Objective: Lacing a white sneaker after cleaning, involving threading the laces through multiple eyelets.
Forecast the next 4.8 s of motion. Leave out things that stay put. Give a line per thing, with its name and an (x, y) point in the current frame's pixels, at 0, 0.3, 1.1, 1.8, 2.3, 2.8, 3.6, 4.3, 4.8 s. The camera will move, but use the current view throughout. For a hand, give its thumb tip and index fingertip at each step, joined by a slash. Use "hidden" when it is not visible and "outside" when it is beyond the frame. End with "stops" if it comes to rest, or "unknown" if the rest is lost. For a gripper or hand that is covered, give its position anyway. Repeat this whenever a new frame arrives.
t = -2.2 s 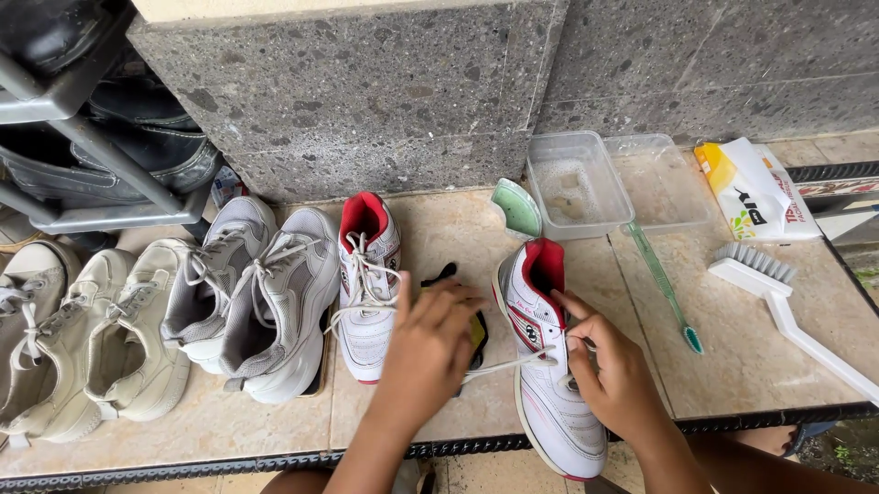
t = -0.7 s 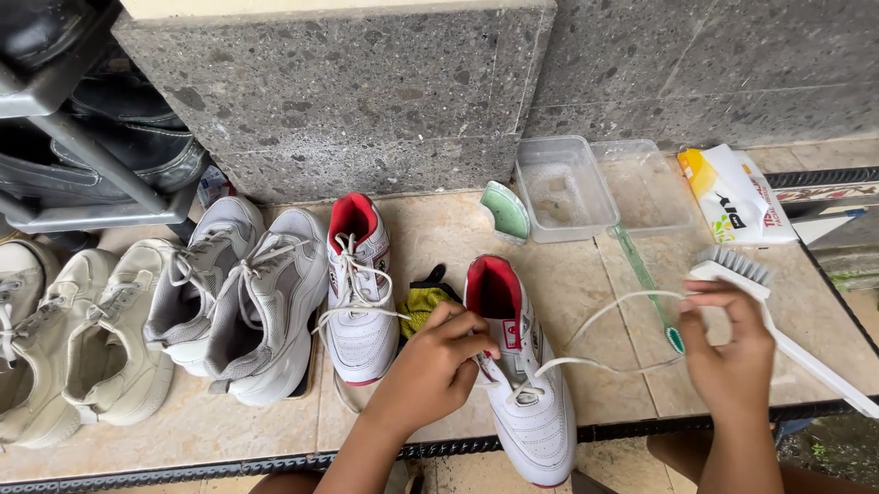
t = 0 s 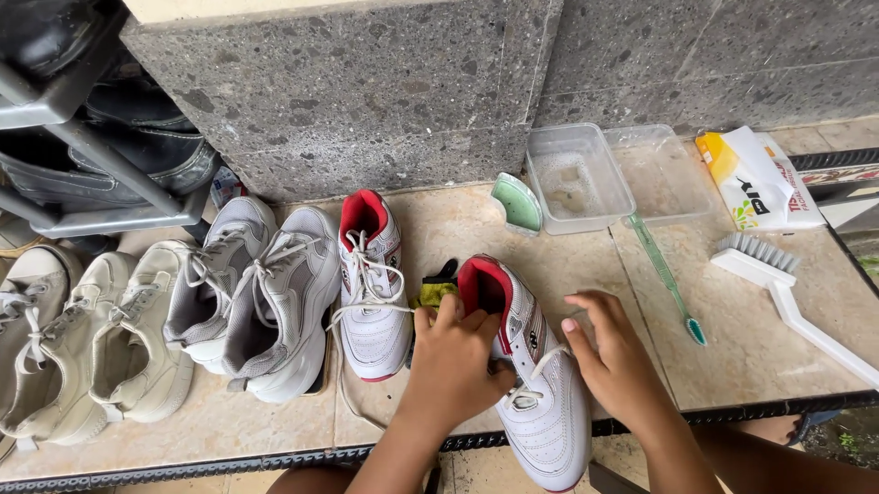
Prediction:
white shoelace: (538, 375) (563, 367) (538, 399) (657, 362) (667, 365) (529, 387) (533, 375) stops
left hand: (508, 371)/(497, 321) (526, 371)/(512, 347) (525, 366)/(506, 355) (512, 376)/(534, 326) (510, 361)/(522, 320) (523, 340)/(527, 313) (514, 335)/(494, 322) (523, 329)/(514, 323) (519, 325)/(528, 312)
right hand: (566, 329)/(564, 304) (572, 347)/(576, 325) (553, 342)/(549, 337) outside (874, 311)/(878, 269) (535, 380)/(528, 383) (554, 374)/(558, 383) (546, 368)/(540, 368) (541, 355)/(532, 355)

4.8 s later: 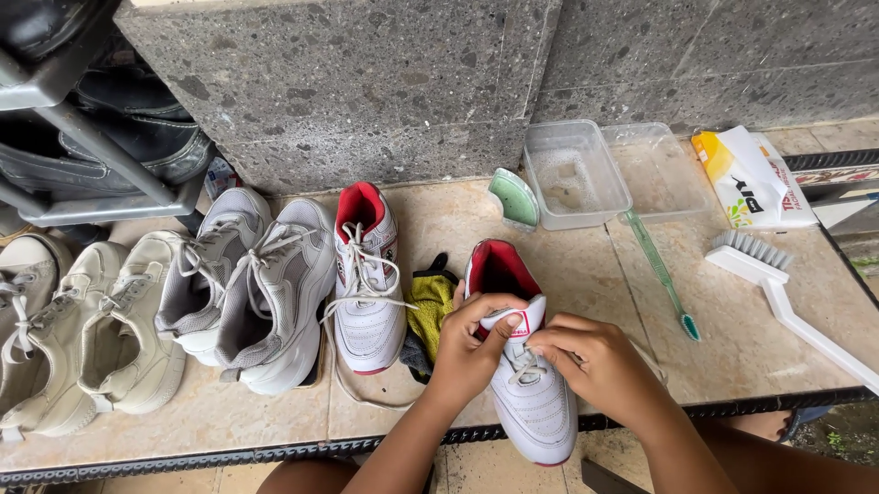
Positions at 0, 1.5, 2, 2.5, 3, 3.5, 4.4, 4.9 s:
white shoelace: (526, 362) (518, 362) (518, 362) (520, 356) (505, 361) (503, 378) (461, 340) (502, 355)
left hand: (518, 317)/(526, 305) (503, 353)/(498, 336) (504, 354)/(495, 334) (513, 341)/(498, 318) (512, 314)/(502, 318) (520, 321)/(514, 322) (359, 318)/(377, 321) (511, 359)/(475, 333)
right hand: (539, 348)/(530, 348) (526, 344)/(516, 343) (523, 342)/(518, 347) (529, 347)/(527, 342) (517, 354)/(511, 353) (513, 370)/(510, 383) (547, 341)/(510, 312) (550, 336)/(509, 314)

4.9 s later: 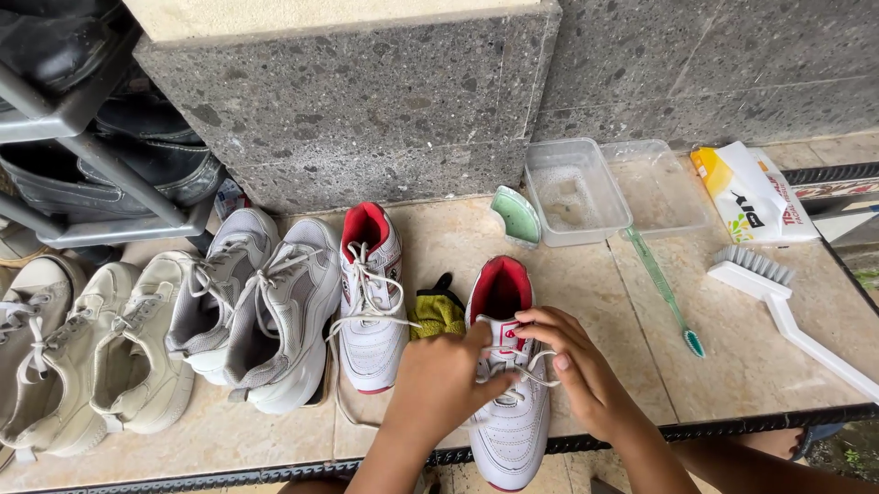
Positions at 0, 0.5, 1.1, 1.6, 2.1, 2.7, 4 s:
white sneaker with red lining: (508, 373) (504, 374) (504, 374) (502, 374) (501, 376) (515, 366) (542, 362)
white shoelace: (508, 373) (465, 385) (482, 358) (489, 373) (479, 381) (476, 393) (538, 359)
left hand: (517, 378)/(480, 352) (438, 400)/(405, 412) (443, 321)/(409, 277) (488, 401)/(466, 405) (461, 392)/(493, 393) (428, 478)/(426, 456) (521, 360)/(548, 345)
right hand: (555, 356)/(514, 334) (545, 359)/(518, 338) (525, 363)/(526, 342) (535, 363)/(521, 334) (505, 380)/(498, 358) (525, 364)/(511, 342) (598, 362)/(555, 331)

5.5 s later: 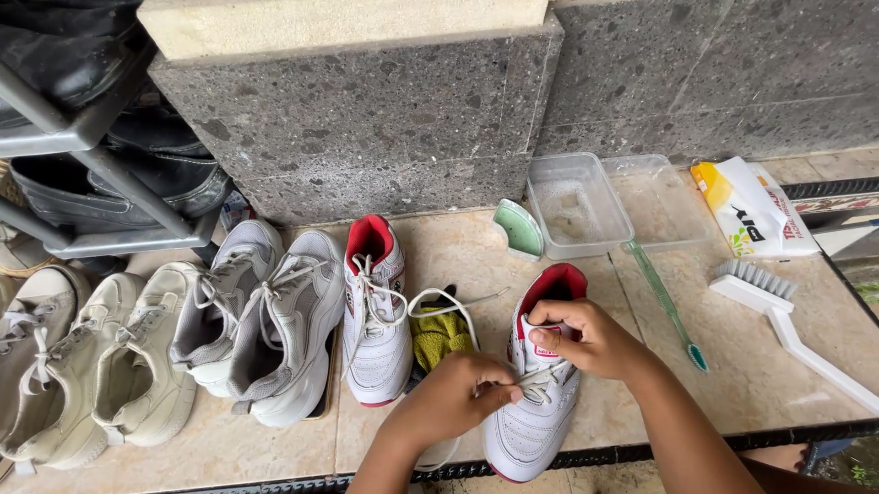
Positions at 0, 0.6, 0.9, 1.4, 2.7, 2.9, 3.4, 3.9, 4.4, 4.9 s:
left hand: (526, 396)/(512, 404) (497, 364)/(510, 359) (529, 374)/(525, 378) (529, 374)/(526, 375) (538, 370)/(537, 369) (540, 371)/(533, 367) (526, 371)/(522, 367) (528, 365)/(520, 366) (530, 365)/(515, 332) (533, 367)/(515, 336)
right hand: (532, 336)/(530, 339) (536, 347)/(544, 344) (541, 355)/(556, 341) (552, 350)/(556, 343) (551, 347)/(558, 344) (549, 347)/(559, 342) (551, 345)/(559, 341) (542, 346)/(539, 335) (552, 350)/(559, 301) (560, 385)/(569, 370)

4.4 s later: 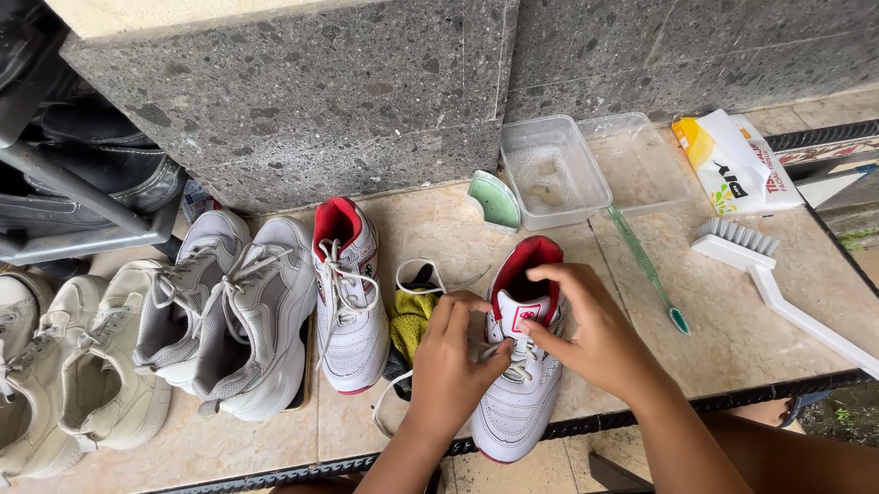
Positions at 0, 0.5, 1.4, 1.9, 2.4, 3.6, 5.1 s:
white sneaker with red lining: (521, 351) (518, 351) (518, 352) (520, 351) (528, 353) (519, 384) (518, 386)
white shoelace: (516, 358) (516, 362) (512, 360) (517, 360) (524, 360) (523, 365) (524, 381)
left hand: (507, 343)/(489, 310) (509, 344)/(489, 314) (506, 342)/(487, 305) (513, 342)/(503, 341) (517, 361)/(521, 343) (515, 351)/(486, 356) (511, 341)/(497, 356)
right hand: (528, 326)/(532, 275) (538, 360)/(547, 345) (528, 357)/(536, 351) (532, 359)/(527, 348) (543, 345)/(547, 352) (597, 317)/(590, 267) (537, 365)/(558, 377)

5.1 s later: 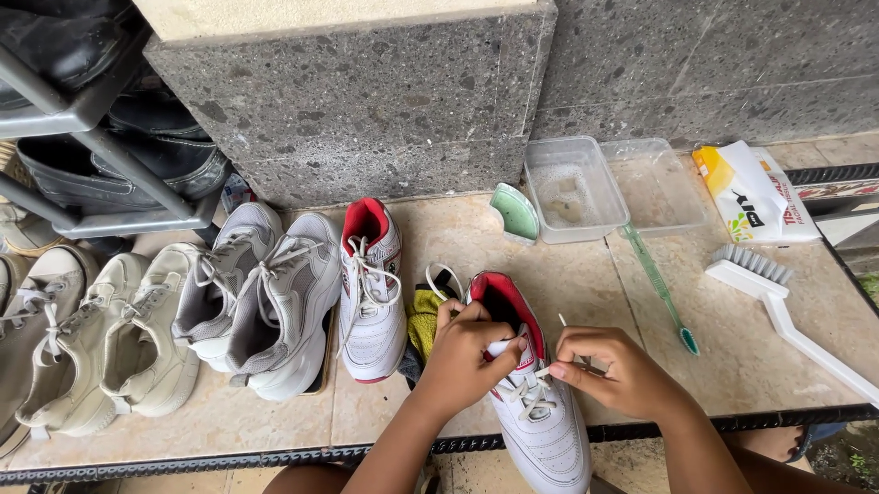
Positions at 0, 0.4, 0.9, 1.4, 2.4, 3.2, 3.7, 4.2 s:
white sneaker with red lining: (529, 387) (521, 386) (522, 371) (522, 371) (523, 372) (518, 368) stops
white shoelace: (534, 384) (532, 384) (529, 379) (523, 366) (528, 371) (528, 371) (567, 345) (521, 370)
left hand: (525, 344)/(510, 357) (505, 363)/(501, 334) (482, 356)/(462, 370) (456, 371)/(449, 377) (515, 333)/(505, 319) (491, 332)/(503, 309) (479, 347)/(505, 320) (488, 329)/(498, 312)
right hand: (549, 368)/(567, 382) (555, 371)/(571, 376) (555, 353)/(550, 362) (570, 350)/(575, 364) (525, 338)/(549, 335) (506, 332)/(506, 318) (610, 240)/(643, 169) (504, 359)/(492, 305)

